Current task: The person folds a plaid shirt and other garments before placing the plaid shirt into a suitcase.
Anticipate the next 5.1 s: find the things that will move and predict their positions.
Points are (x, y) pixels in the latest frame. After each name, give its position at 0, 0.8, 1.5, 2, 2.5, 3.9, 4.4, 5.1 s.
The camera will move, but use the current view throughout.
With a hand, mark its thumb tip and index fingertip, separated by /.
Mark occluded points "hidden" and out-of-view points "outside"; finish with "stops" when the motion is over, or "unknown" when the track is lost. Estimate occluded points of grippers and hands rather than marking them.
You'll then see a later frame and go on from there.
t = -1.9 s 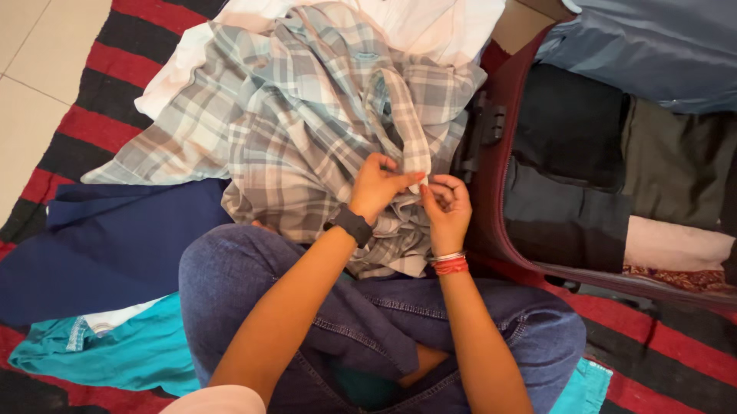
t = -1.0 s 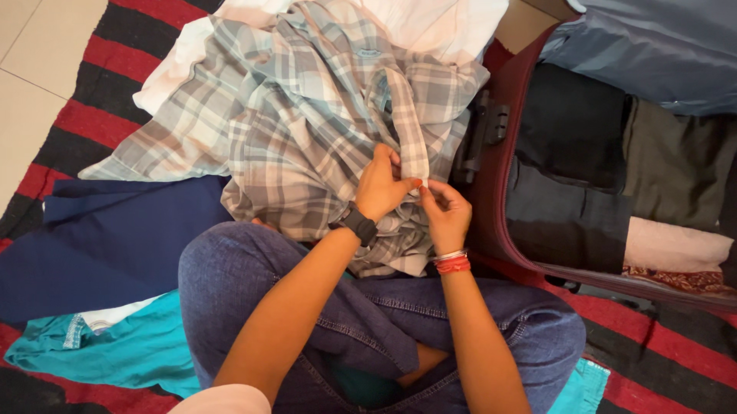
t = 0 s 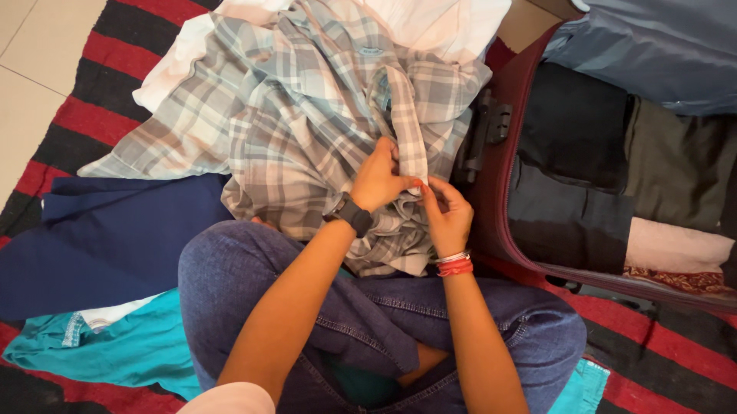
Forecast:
left hand: (419, 181)/(393, 156) (421, 186)/(395, 161) (424, 175)/(400, 157) (420, 176)/(401, 150) (415, 179)/(407, 153) (423, 179)/(407, 184) (418, 174)/(403, 176) (422, 178)/(407, 174)

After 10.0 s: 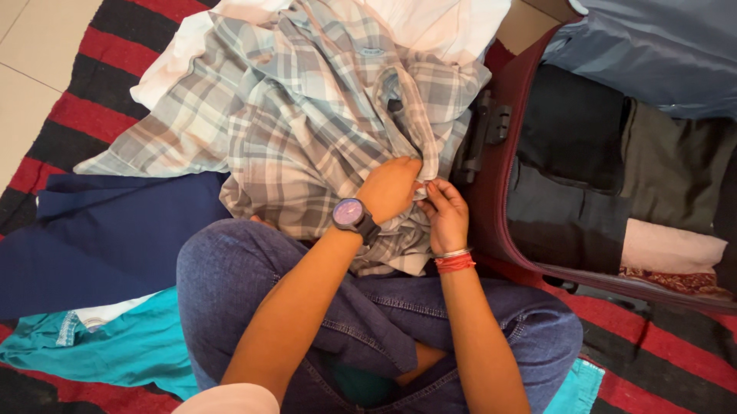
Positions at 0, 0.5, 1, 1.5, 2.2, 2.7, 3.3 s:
gray plaid shirt: (324, 128) (323, 127) (322, 126) (321, 129) (319, 137) (314, 148) (312, 144)
left hand: (418, 184)/(412, 174) (419, 199)/(418, 179) (416, 193)/(417, 180) (410, 203)/(411, 180) (403, 206)/(404, 187) (313, 100)/(314, 69) (295, 87)/(281, 70)
right hand: (433, 186)/(429, 183) (430, 187)/(431, 183) (425, 190)/(426, 183) (418, 191)/(419, 190) (419, 197)/(417, 195) (422, 210)/(419, 208) (421, 174)/(427, 164)

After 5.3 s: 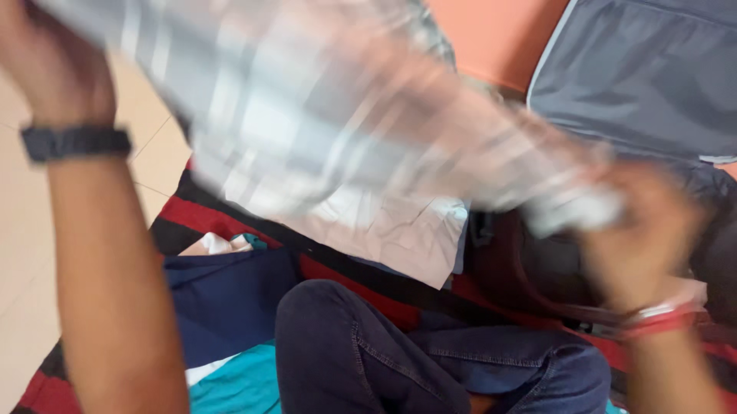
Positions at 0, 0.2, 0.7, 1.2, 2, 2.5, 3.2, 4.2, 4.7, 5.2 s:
gray plaid shirt: (334, 109) (337, 181) (328, 175) (322, 181) (313, 176) (310, 187) (284, 198) (356, 116) (268, 52) (316, 182)
right hand: (578, 204)/(589, 183) (449, 288)/(440, 265) (396, 275)/(400, 248) (457, 209)/(466, 216) (441, 182)/(442, 186) (463, 172)/(485, 167) (426, 198)/(434, 202) (605, 42)/(609, 52) (629, 136)/(636, 140) (465, 288)/(471, 277)

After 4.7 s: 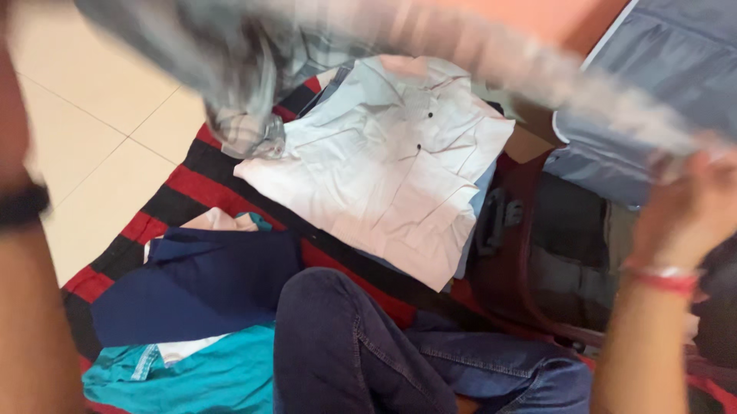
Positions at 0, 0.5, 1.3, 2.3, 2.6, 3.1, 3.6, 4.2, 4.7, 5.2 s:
gray plaid shirt: (334, 34) (346, 172) (347, 178) (344, 174) (345, 172) (344, 169) (352, 170) (356, 178) (355, 176) (363, 129)
left hand: (78, 118)/(62, 103) (204, 305)/(199, 286) (155, 348)/(135, 345) (446, 295)/(454, 276) (446, 295)/(457, 274) (443, 299)/(461, 274) (451, 287)/(453, 271) (134, 280)/(117, 285) (49, 318)/(24, 326) (205, 62)/(195, 50)
right hand: (683, 169)/(689, 174) (478, 297)/(485, 287) (462, 310)/(473, 298) (464, 167)/(480, 172) (465, 170)/(494, 162) (422, 179)/(448, 156) (433, 211)/(446, 195) (433, 297)/(435, 282) (455, 277)/(461, 271) (498, 158)/(517, 141)

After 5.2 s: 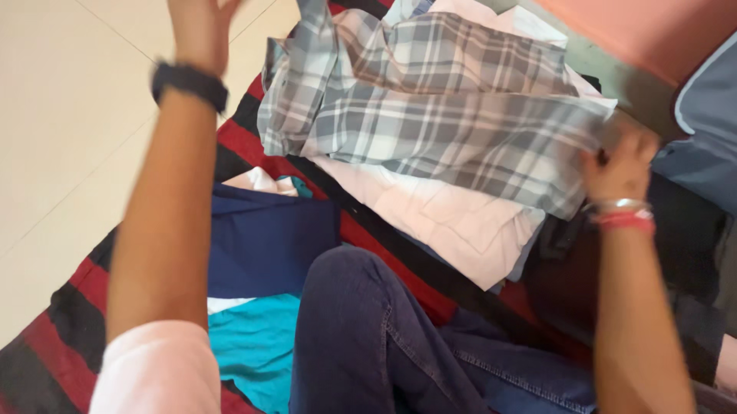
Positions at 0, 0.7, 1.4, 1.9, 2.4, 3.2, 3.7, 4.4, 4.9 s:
gray plaid shirt: (420, 103) (418, 107) (388, 133) (383, 155) (389, 147) (394, 136) (397, 146) (393, 149) (380, 153)
left hand: (252, 15)/(243, 2) (242, 108)/(238, 114) (147, 104)/(147, 104) (156, 143)/(146, 150) (205, 129)/(195, 122) (283, 24)/(272, 27) (209, 134)/(197, 136) (172, 111)/(173, 117) (130, 124)/(132, 132)
right hand: (588, 151)/(619, 132) (521, 217)/(556, 192) (524, 262)/(519, 257) (500, 229)/(513, 205) (511, 221)/(528, 212) (513, 228)/(515, 222) (498, 265)/(520, 258) (521, 277)/(520, 281) (520, 289)/(529, 290)

